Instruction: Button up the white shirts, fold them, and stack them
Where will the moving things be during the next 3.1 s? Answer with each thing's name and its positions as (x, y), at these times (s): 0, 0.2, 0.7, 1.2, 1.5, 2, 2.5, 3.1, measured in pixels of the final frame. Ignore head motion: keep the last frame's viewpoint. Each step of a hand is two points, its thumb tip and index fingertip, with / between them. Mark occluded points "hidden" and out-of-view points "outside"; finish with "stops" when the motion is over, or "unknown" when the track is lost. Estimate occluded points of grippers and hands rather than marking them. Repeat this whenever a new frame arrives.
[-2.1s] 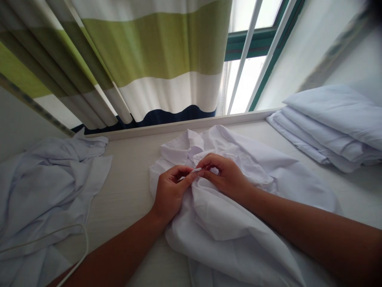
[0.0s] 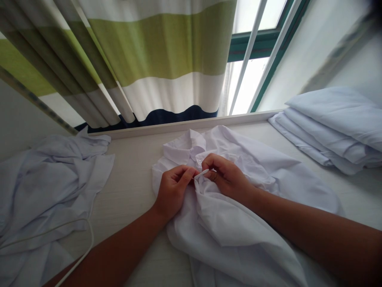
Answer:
left hand: (195, 168)/(200, 176) (200, 172)/(199, 176) (200, 174)/(200, 173) (199, 175)/(201, 178) (199, 175)/(202, 177) (196, 175)/(199, 178) stops

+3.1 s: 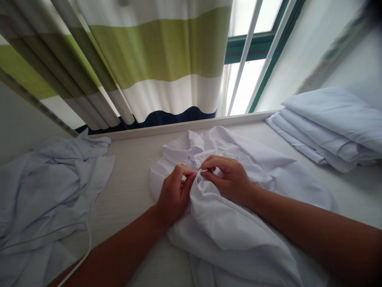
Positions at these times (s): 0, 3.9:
white collared shirt: (227, 214) (237, 218)
left hand: (194, 176)/(195, 177) (187, 166)/(183, 163)

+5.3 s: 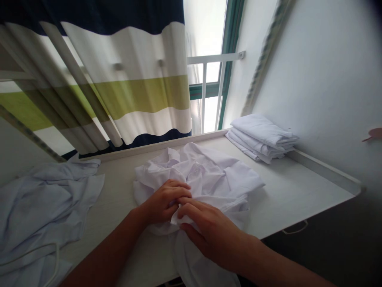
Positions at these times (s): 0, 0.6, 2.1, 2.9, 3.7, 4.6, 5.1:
white collared shirt: (198, 199) (190, 201) (186, 200) (186, 193) (187, 197) stops
left hand: (182, 205)/(194, 199) (181, 209)/(178, 197) (165, 173)/(171, 169) (171, 172)/(166, 165) (174, 172)/(172, 178) stops
right hand: (185, 225)/(177, 225) (242, 197)/(241, 198) (197, 148)/(192, 143) (179, 167)/(181, 170) (177, 173)/(178, 176) (179, 176)/(175, 173) (179, 176)/(173, 174)

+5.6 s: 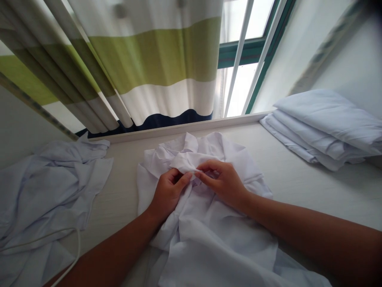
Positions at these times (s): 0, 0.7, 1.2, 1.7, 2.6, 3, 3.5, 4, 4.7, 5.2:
right hand: (196, 173)/(196, 173) (197, 176)/(195, 173) (197, 178)/(196, 175) (197, 177)/(197, 176) (197, 179)/(195, 180) (198, 179)/(196, 179) (201, 181)/(201, 182) (199, 179)/(196, 176) stops

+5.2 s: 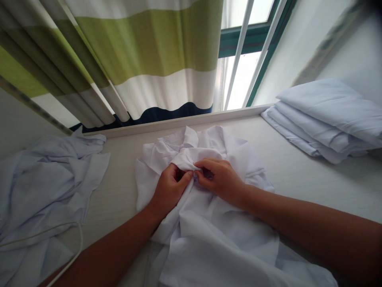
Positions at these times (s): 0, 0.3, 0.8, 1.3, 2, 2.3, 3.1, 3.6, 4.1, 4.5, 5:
left hand: (193, 171)/(190, 165) (193, 171)/(190, 166) (191, 169)/(194, 168) (195, 172)/(196, 170) (195, 176)/(193, 178) (194, 175)/(190, 181) (195, 172)/(194, 175) stops
right hand: (197, 173)/(193, 170) (197, 174)/(193, 173) (198, 175)/(196, 177) (199, 176)/(198, 179) (200, 178)/(200, 181) (201, 179)/(202, 183) (201, 179)/(203, 184) (199, 179)/(202, 183) (199, 179)/(201, 183) (198, 175)/(197, 180) (199, 176)/(197, 176)

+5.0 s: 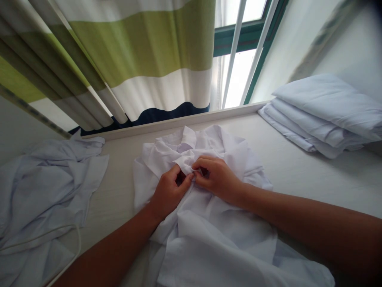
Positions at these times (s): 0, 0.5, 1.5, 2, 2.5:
left hand: (194, 175)/(192, 172) (193, 174)/(191, 172) (190, 169)/(189, 167) (192, 173)/(183, 179) (191, 174)/(193, 174)
right hand: (196, 175)/(194, 175) (196, 173)/(194, 174) (190, 173)/(196, 170) (187, 183)/(195, 177) (187, 184)/(188, 166)

